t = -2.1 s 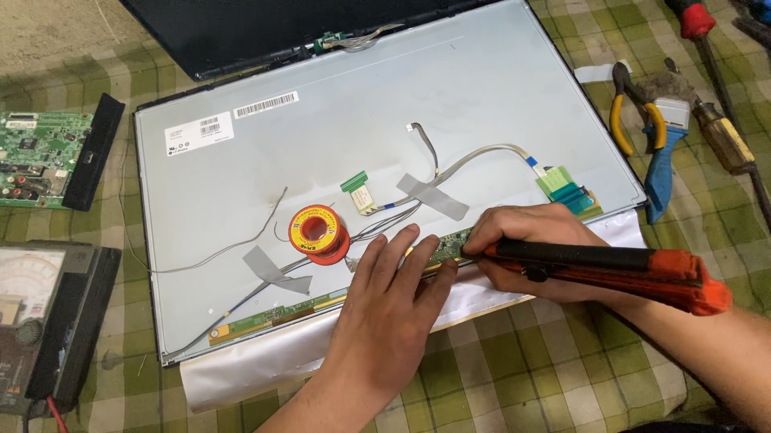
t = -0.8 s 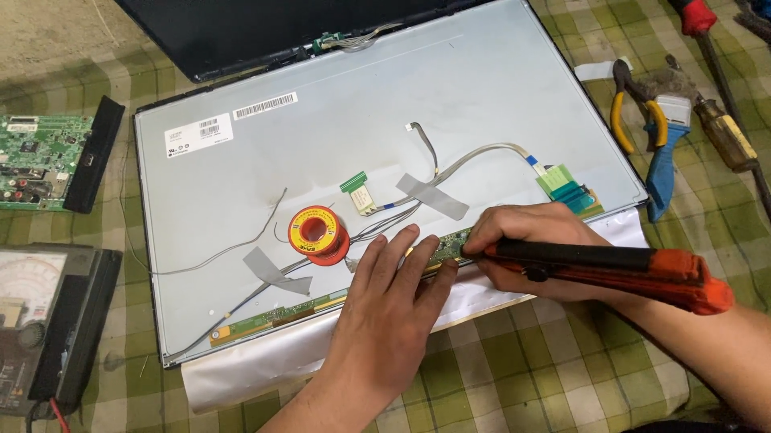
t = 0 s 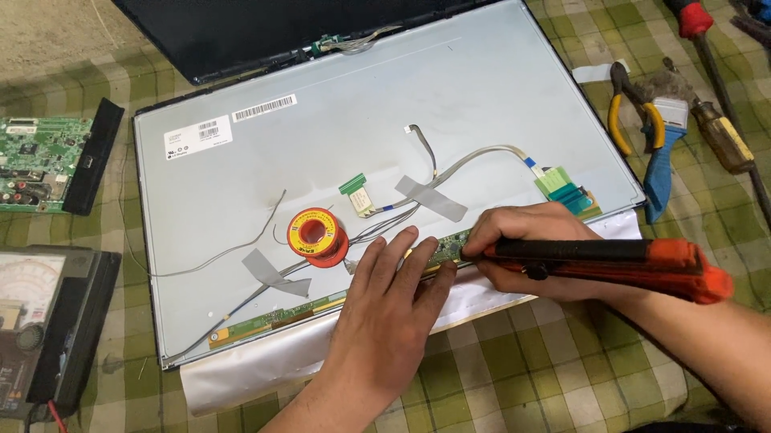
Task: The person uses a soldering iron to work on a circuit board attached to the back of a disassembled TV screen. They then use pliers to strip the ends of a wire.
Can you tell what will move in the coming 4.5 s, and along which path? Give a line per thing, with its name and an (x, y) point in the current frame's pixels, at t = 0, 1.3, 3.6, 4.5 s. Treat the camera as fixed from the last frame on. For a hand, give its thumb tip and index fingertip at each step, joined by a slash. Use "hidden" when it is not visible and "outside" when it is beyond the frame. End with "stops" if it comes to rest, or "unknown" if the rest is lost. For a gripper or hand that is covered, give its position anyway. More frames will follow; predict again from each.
orange and black utility knife: (600, 262) (719, 189) (600, 127) (587, 242)
left hand: (411, 293)/(445, 265) (405, 309)/(465, 261) (445, 358)/(395, 224) (423, 310)/(380, 198)
right hand: (479, 266)/(472, 254) (567, 204)/(542, 179) (604, 166)/(591, 117) (458, 256)/(448, 244)

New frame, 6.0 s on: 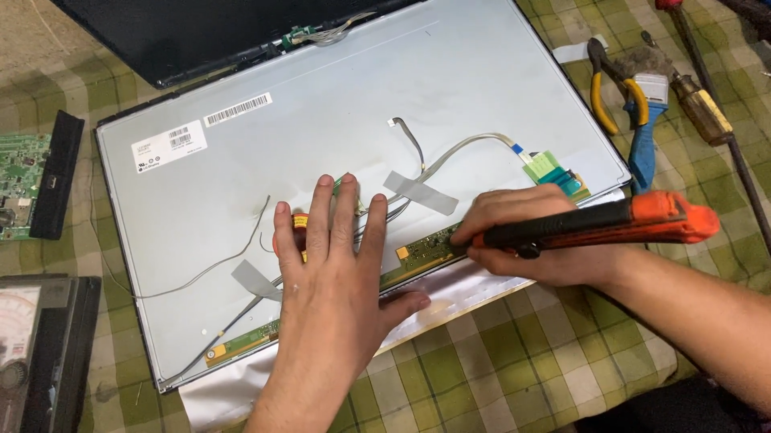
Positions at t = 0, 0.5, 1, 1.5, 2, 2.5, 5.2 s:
left hand: (428, 296)/(377, 201) (428, 297)/(376, 200) (427, 295)/(375, 200) (427, 295)/(376, 200) (427, 295)/(376, 200) (428, 295)/(376, 200) (138, 251)/(95, 207)

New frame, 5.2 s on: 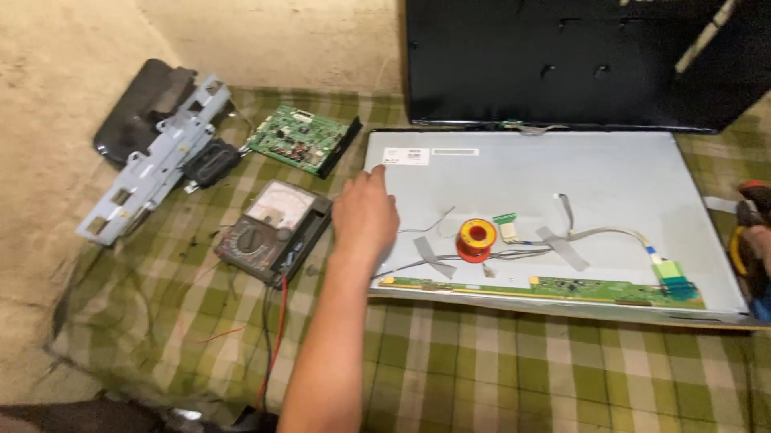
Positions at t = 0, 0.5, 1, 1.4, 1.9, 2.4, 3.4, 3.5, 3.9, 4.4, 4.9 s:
thin gray wire: (410, 230) (369, 230) (380, 206) (424, 217) (433, 201) (437, 200) (438, 205) (440, 209) (432, 214) stops
left hand: (388, 200)/(380, 170) (443, 219)/(432, 214) (452, 176)/(452, 178) (555, 179)/(543, 182) (549, 204)/(545, 206) (541, 213)/(552, 212) (565, 216)/(555, 195) (555, 209)/(553, 208) (544, 200)/(540, 204) (548, 202)/(544, 200) (538, 195)/(538, 198)

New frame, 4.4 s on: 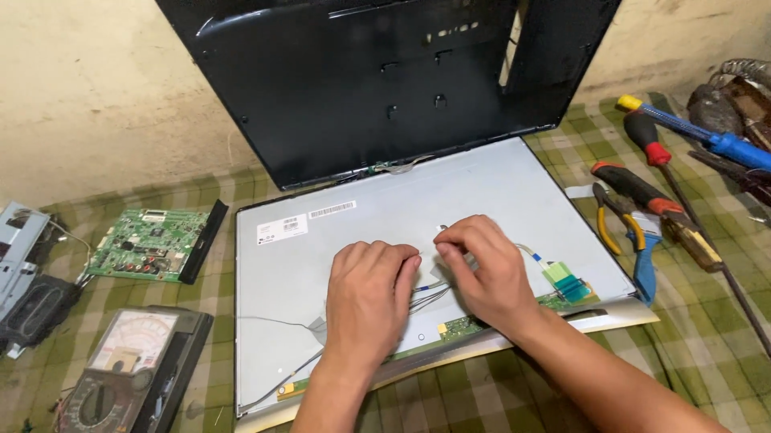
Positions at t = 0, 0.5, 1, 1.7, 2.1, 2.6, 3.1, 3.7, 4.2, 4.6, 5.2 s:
thin gray wire: (289, 322) (284, 323) (287, 326) (266, 300) (262, 323) (278, 326) (276, 325) (275, 325) (251, 300) (354, 269) (250, 299)
yellow-handled cutting pliers: (613, 214) (613, 214) (613, 214) (613, 214) (613, 214) (613, 214) (613, 214) (613, 214) (613, 214) (613, 214) (599, 200)
left hand: (417, 259)/(415, 255) (404, 255)/(407, 257) (414, 266)/(415, 262) (377, 249)/(376, 251) (368, 242)/(330, 203) (434, 268)/(435, 267) (399, 254)/(402, 255) (399, 256)/(402, 259) (340, 295)/(338, 294) (332, 273)/(332, 281) (351, 242)/(358, 236)
right hand: (442, 244)/(440, 241) (467, 225)/(460, 222) (431, 259)/(425, 256) (497, 226)/(479, 220) (471, 229)/(471, 185) (442, 265)/(437, 220) (447, 244)/(437, 237) (442, 249)/(434, 257) (567, 162)/(560, 164) (705, 140)/(715, 128) (613, 218)/(611, 208)

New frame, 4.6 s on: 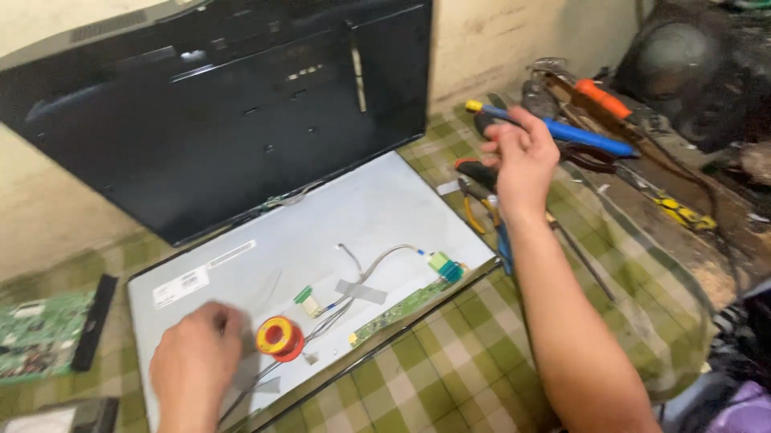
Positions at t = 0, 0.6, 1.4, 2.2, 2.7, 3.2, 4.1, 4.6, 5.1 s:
thin gray wire: (259, 307) (127, 371) (198, 329) (209, 343) (201, 342) (195, 362) (181, 363) stops
yellow-handled cutting pliers: (476, 204) (459, 191) (335, 244) (361, 225) (344, 234) (333, 249) (317, 289) (306, 304) (329, 263)
left hand: (232, 318)/(237, 325) (225, 287)/(234, 280) (279, 296)/(286, 283) (305, 297)/(314, 292) (303, 298)/(309, 294) (297, 293)/(306, 287) (272, 280)/(292, 269) (273, 286)/(278, 286) (292, 289)/(301, 289)
right hand: (504, 133)/(513, 121) (471, 203)/(471, 194) (336, 239)/(322, 262) (357, 220)/(347, 228) (332, 243)/(329, 249) (324, 260)/(314, 265) (313, 298)/(328, 305) (303, 312)/(332, 319) (312, 287)/(299, 272)

